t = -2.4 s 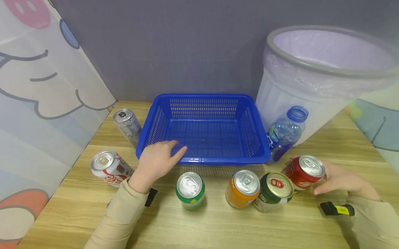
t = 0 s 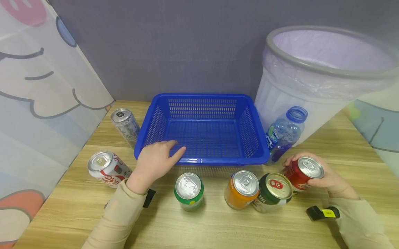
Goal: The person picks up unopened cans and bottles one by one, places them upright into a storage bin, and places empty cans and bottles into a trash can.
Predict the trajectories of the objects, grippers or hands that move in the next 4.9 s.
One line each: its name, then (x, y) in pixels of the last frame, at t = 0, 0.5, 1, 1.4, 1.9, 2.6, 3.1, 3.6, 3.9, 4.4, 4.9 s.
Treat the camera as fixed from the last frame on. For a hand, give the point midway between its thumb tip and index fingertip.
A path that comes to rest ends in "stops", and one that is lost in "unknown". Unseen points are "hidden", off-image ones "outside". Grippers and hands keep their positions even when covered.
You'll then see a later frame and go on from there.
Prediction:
red Coca-Cola can: (302, 173) (302, 173) (303, 173) (302, 173) (305, 173) (309, 172) (310, 164) (310, 162) (312, 159) (316, 156) (316, 153)
right hand: (301, 174) (302, 173) (303, 171) (303, 172) (306, 170) (313, 168) (316, 162) (315, 159) (316, 156) (321, 153) (320, 149)

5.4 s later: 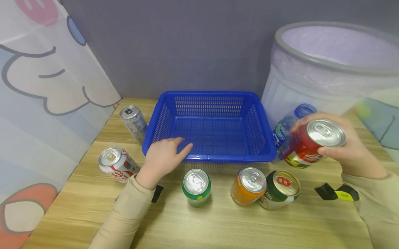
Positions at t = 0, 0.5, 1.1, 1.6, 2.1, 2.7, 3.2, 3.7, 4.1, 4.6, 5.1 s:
red Coca-Cola can: (312, 143) (293, 134) (276, 121) (261, 113) (248, 104) (237, 100) (235, 100) (234, 106) (231, 112) stops
right hand: (312, 138) (289, 124) (272, 107) (255, 96) (242, 85) (238, 81) (235, 82) (231, 92) (230, 102) (234, 104) (234, 105)

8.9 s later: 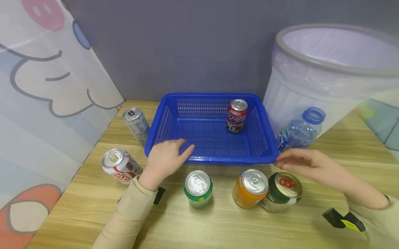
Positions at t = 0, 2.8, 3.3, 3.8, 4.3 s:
right hand: (285, 167) (289, 194) (287, 195) (283, 194) (284, 191)

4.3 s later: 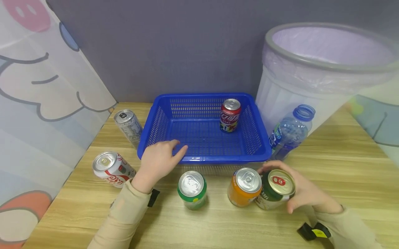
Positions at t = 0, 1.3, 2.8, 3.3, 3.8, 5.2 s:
dark green and white can with gold top: (274, 189) (274, 188) (274, 188) (275, 188) (277, 187) (282, 178)
right hand: (277, 189) (271, 188) (271, 185) (273, 184) (274, 183) (279, 174)

